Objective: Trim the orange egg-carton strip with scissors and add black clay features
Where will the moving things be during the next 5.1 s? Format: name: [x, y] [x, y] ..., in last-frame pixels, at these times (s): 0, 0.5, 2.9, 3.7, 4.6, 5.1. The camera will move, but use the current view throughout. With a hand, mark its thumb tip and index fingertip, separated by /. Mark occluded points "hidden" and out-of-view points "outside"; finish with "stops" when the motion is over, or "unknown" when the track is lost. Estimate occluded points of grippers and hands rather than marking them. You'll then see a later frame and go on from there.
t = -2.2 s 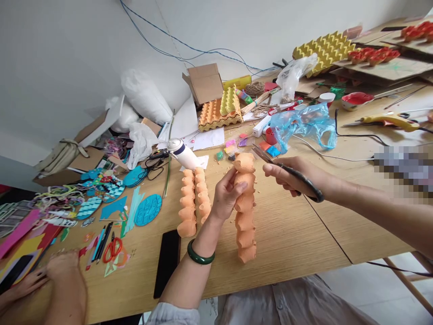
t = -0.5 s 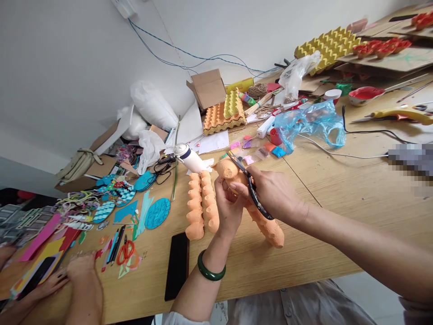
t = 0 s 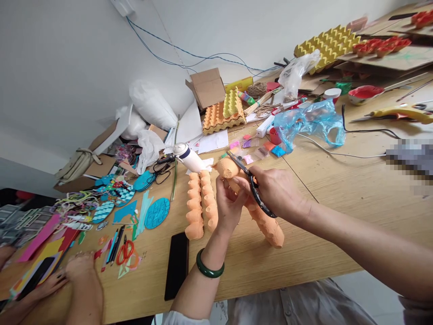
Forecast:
orange egg-carton strip: [251, 206] [255, 200] [296, 182] [239, 178] [214, 185] [214, 191]
large black-handled scissors: [251, 181] [259, 177] hidden [288, 173] [271, 187] [267, 195]
left hand: [248, 184]/[235, 179] [258, 185]/[240, 170] [290, 202]/[299, 168] [240, 191]/[239, 187] [235, 191]/[229, 183] [226, 193]/[222, 186]

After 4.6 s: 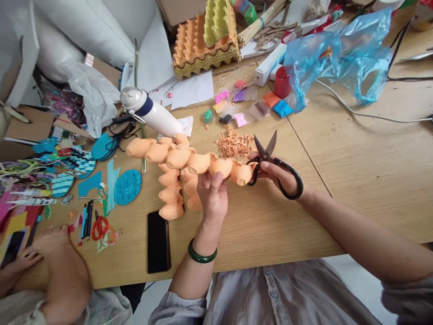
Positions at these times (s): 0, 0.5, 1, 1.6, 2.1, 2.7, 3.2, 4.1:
orange egg-carton strip: [189, 161] [189, 169] [182, 176] [186, 178] [191, 175] [191, 169] [190, 166] [179, 164]
large black-handled scissors: [271, 163] [265, 175] [266, 182] [266, 183] [269, 183] [266, 185] [262, 189] [260, 182]
left hand: [220, 169]/[212, 156] [206, 172]/[203, 160] [211, 179]/[203, 164] [214, 181]/[206, 167] [214, 179]/[210, 165] [212, 175]/[211, 160] [206, 174]/[203, 160] [215, 176]/[199, 155]
right hand: [259, 162]/[249, 160] [248, 183]/[249, 178] [245, 190]/[249, 184] [247, 194]/[249, 185] [249, 187]/[259, 191] [249, 196]/[251, 188] [246, 200]/[253, 198] [245, 190]/[251, 177]

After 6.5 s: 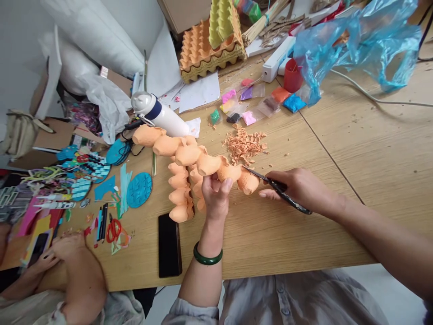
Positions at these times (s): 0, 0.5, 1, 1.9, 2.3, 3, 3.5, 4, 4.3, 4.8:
orange egg-carton strip: [198, 160] [185, 166] [185, 171] [188, 162] [191, 164] [190, 157] [200, 154] [206, 153] [208, 154] [215, 153]
large black-handled scissors: [275, 185] [273, 180] [275, 180] [275, 173] [270, 181] [289, 181] [286, 191] [284, 194] [282, 195] [280, 196]
left hand: [230, 177]/[218, 157] [230, 180]/[207, 158] [236, 183]/[210, 161] [231, 179]/[207, 158] [228, 177]/[211, 156] [219, 180]/[204, 158] [228, 181]/[209, 155] [229, 182]/[214, 155] [232, 182]/[216, 157] [235, 174]/[230, 162]
right hand: [257, 191]/[271, 191] [258, 189]/[267, 177] [260, 182]/[270, 177] [260, 176]/[269, 169] [260, 187]/[265, 177] [267, 191]/[285, 195] [264, 206]/[278, 206] [262, 204]/[282, 204] [263, 201]/[285, 204] [262, 202]/[280, 207]

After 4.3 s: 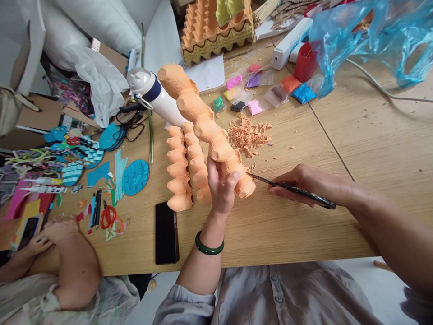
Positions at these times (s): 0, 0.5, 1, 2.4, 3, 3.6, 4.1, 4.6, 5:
orange egg-carton strip: [214, 140] [220, 140] [214, 137] [224, 146] [221, 140] [243, 148] [250, 154] [242, 149] [226, 146]
large black-handled scissors: [288, 188] [286, 189] [281, 187] [273, 185] [290, 187] [294, 197] [293, 200] [282, 196] [274, 184]
left hand: [238, 171]/[221, 145] [241, 164]/[235, 152] [238, 167]/[230, 148] [232, 164]/[238, 157] [231, 170]/[235, 160] [247, 184]/[250, 163] [252, 187]/[254, 171] [235, 175]/[245, 171] [230, 162]/[239, 162]
right hand: [268, 193]/[289, 197] [267, 194]/[283, 199] [266, 192]/[276, 196] [267, 185]/[267, 180] [277, 208]/[274, 195] [279, 211]/[279, 209] [276, 205]/[294, 211] [269, 196]/[269, 193] [267, 182]/[268, 179]

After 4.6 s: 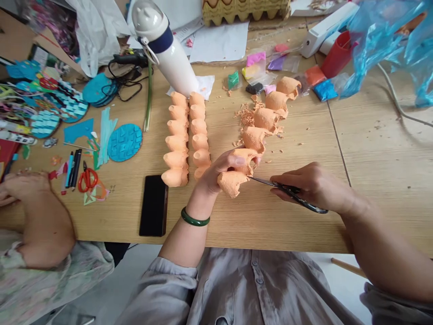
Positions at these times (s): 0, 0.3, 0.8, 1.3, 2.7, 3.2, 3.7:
orange egg-carton strip: [259, 131] [241, 125] [230, 114] [229, 115] hidden [214, 117] hidden
large black-handled scissors: [284, 189] [278, 176] [283, 164] [286, 161] [275, 175] [282, 175] [282, 174]
left hand: [246, 158]/[255, 157] [243, 144]/[250, 146] [252, 148]/[243, 133] [251, 150]/[246, 135] unknown
right hand: [273, 186]/[270, 184] [273, 173]/[272, 171] [271, 165]/[281, 165] [279, 163]/[281, 157] [256, 178]/[256, 178] [275, 183]/[273, 188] [269, 184]/[268, 182]

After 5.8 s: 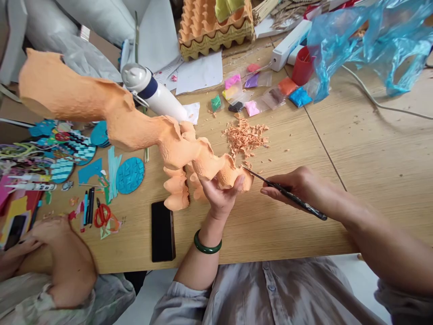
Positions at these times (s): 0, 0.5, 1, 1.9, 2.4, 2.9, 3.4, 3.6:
orange egg-carton strip: [186, 150] [194, 147] [196, 145] [218, 148] [225, 149] [226, 150] [204, 143] [192, 146]
large black-handled scissors: [281, 190] [276, 189] [276, 187] [267, 174] [266, 176] [265, 175] [280, 174] [287, 178]
left hand: [244, 178]/[204, 153] [240, 172]/[215, 151] [236, 170]/[218, 151] [234, 167]/[238, 159] [239, 171]/[245, 162] [238, 167]/[247, 167] [239, 172]/[221, 148] [241, 178]/[210, 150]
right hand: [262, 190]/[280, 200] [256, 193]/[280, 198] [254, 191]/[264, 199] [269, 175]/[259, 168] [264, 175]/[257, 169] [261, 174]/[261, 171] [259, 181]/[261, 181] [262, 184]/[272, 194]

